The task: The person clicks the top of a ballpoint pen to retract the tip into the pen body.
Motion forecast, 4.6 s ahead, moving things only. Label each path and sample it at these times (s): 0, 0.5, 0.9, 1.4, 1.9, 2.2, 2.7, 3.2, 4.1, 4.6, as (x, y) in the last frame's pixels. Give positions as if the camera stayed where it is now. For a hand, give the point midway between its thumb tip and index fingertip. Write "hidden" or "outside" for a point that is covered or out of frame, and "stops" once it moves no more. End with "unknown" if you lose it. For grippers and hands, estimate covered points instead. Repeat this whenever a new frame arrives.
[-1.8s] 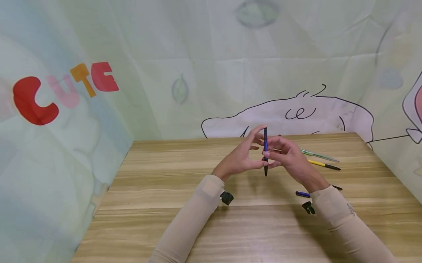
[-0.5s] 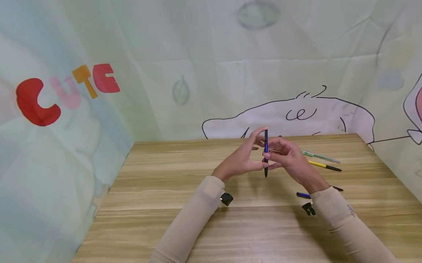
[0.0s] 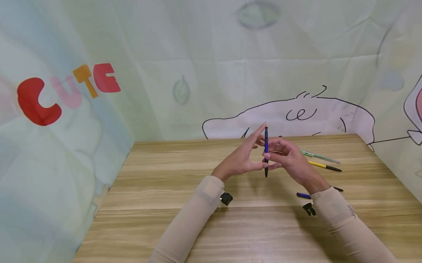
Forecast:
blue ballpoint pen with black grip: (266, 152) (267, 152) (267, 152) (268, 153) (268, 153) (268, 154) (269, 154) (272, 154) (281, 155) (288, 156)
left hand: (258, 144) (259, 145) (259, 145) (258, 145) (258, 146) (257, 146) (252, 147) (246, 151) (232, 154) (223, 154)
right hand: (256, 149) (256, 151) (256, 151) (257, 151) (258, 153) (258, 153) (259, 153) (262, 153) (271, 155) (278, 156)

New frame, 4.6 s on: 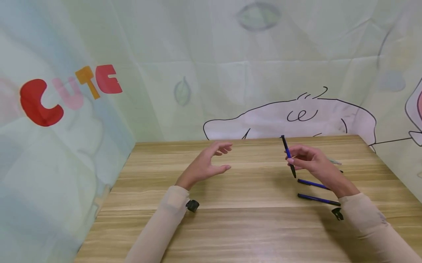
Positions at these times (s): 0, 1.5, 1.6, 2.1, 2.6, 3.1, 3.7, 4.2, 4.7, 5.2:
blue ballpoint pen with black grip: (289, 156) (308, 162) (310, 162) (315, 166) (320, 168) (321, 171) stops
left hand: (224, 155) (208, 158) (207, 158) (201, 160) stops
right hand: (279, 157) (296, 160) (297, 161) (303, 164) (307, 168) (309, 172) stops

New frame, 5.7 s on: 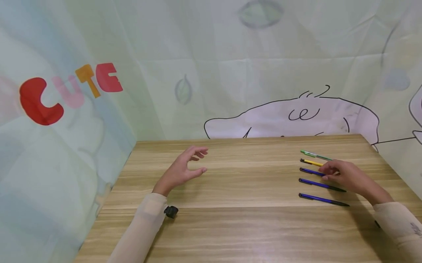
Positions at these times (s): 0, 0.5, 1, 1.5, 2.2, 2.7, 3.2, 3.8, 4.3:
blue ballpoint pen with black grip: (322, 186) (322, 186) (322, 186) (320, 182) (315, 174) (311, 169) (304, 164) (295, 158) (289, 155)
left hand: (200, 159) (200, 159) (200, 159) (202, 159) (206, 155) (213, 152) (222, 150) (231, 146) (237, 145)
right hand: (310, 174) (306, 179) (307, 183) (306, 183) (302, 174) (298, 167) (291, 163) (284, 156) (278, 153)

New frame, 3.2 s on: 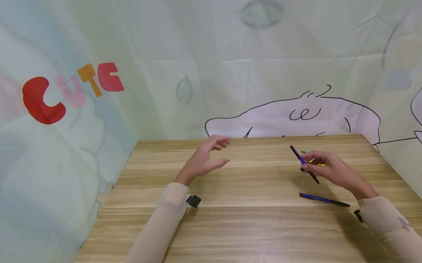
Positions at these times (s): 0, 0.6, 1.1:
blue ballpoint pen with black grip: (305, 164) (296, 158) (290, 155)
left hand: (223, 149) (232, 146) (238, 144)
right hand: (292, 163) (284, 156) (278, 153)

